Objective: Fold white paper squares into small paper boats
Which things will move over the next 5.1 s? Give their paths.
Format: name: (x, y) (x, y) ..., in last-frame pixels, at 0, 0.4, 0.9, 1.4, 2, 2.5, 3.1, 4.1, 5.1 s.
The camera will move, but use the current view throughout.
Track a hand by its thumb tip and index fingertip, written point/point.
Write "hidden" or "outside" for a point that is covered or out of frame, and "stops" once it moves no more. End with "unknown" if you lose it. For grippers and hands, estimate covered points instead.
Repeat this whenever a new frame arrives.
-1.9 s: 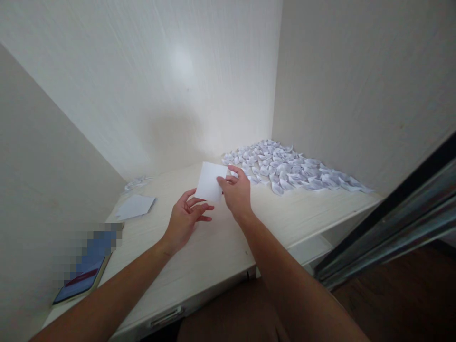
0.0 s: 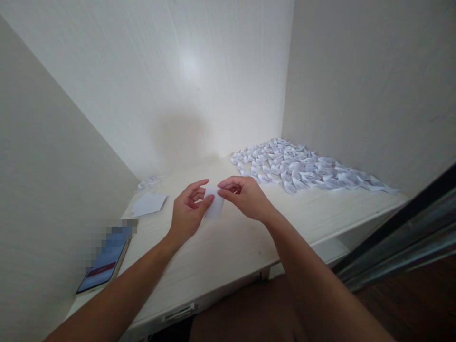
white paper square: (214, 201) (216, 198) (223, 190) (222, 186) (218, 186) (217, 186) (226, 197) (221, 198) (223, 202)
left hand: (215, 195)/(208, 182) (217, 196)/(211, 188) (215, 194)/(210, 188) (213, 192)/(210, 187) (210, 189)/(207, 185) (208, 189)/(205, 184) (215, 195)/(217, 189) (215, 193)/(212, 189) (215, 194)/(213, 190)
right hand: (218, 191)/(217, 189) (218, 204)/(216, 193) (220, 185)/(222, 181) (217, 182)/(223, 176) (221, 178)/(219, 177) (217, 185)/(216, 177) (217, 190)/(217, 192) (216, 190)/(221, 193) (222, 187)/(221, 195)

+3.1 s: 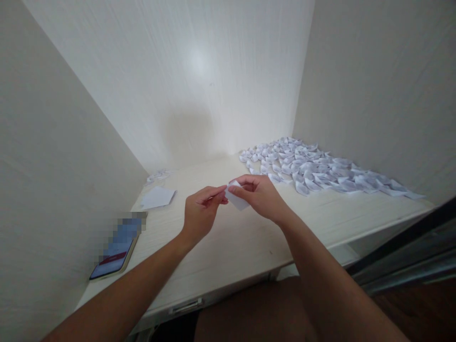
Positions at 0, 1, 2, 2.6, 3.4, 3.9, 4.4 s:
left hand: (226, 192)/(228, 186) (226, 190)/(223, 185) (226, 191)/(223, 187) (226, 191)/(222, 186) (232, 197)/(227, 195) (235, 201)/(230, 198) (235, 201)/(230, 198)
right hand: (228, 187)/(228, 189) (228, 186)/(232, 190) (233, 184)/(231, 192) (233, 186)/(236, 197) (236, 183)/(239, 194) stops

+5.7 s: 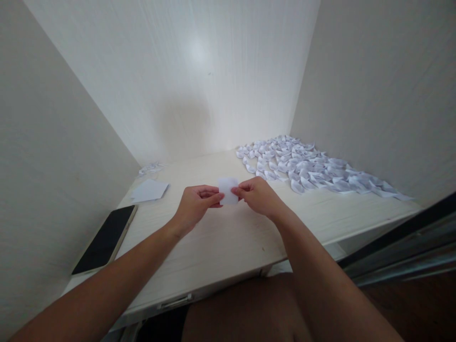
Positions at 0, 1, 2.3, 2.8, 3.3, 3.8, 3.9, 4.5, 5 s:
white paper square: (229, 191) (222, 183) (229, 191) (231, 191) (228, 189) (220, 182) (220, 181) stops
left hand: (228, 194)/(221, 191) (222, 188)/(215, 186) (227, 197)/(224, 193) (227, 200)/(221, 180) (221, 198)/(228, 193) (223, 195)/(222, 186) (223, 194)/(223, 187) (219, 184)/(219, 187) (218, 182)/(213, 171)
right hand: (233, 188)/(239, 202) (231, 196)/(232, 203) (232, 179)/(234, 187) (235, 177)/(233, 184) (236, 176)/(231, 177) (224, 192)/(221, 189) (223, 191)/(221, 188) (223, 183)/(224, 186) (221, 182)/(225, 183)

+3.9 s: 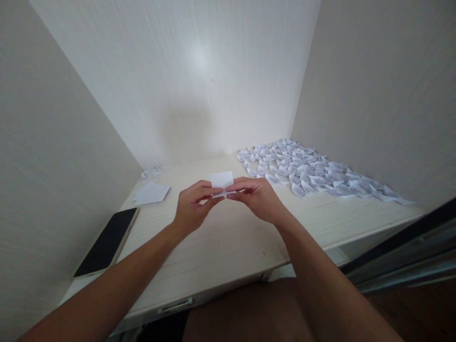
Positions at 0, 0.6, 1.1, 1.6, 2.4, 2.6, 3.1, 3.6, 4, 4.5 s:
white paper square: (222, 184) (220, 180) (219, 183) (220, 184) (222, 187) (222, 188) (224, 189) (224, 192) stops
left hand: (225, 197)/(224, 191) (221, 187)/(221, 190) (220, 185)/(216, 174) (221, 186)/(217, 177) (222, 188)/(220, 179) (222, 188)/(220, 180) (222, 187)/(220, 180) (224, 190)/(221, 184) stops
right hand: (225, 194)/(223, 192) (225, 186)/(226, 189) (223, 185)/(227, 186) (224, 182)/(230, 177) (224, 183)/(227, 177) (224, 183)/(227, 177) (228, 182)/(230, 184) (226, 187)/(229, 193) (226, 187)/(229, 194) (227, 188)/(233, 198)

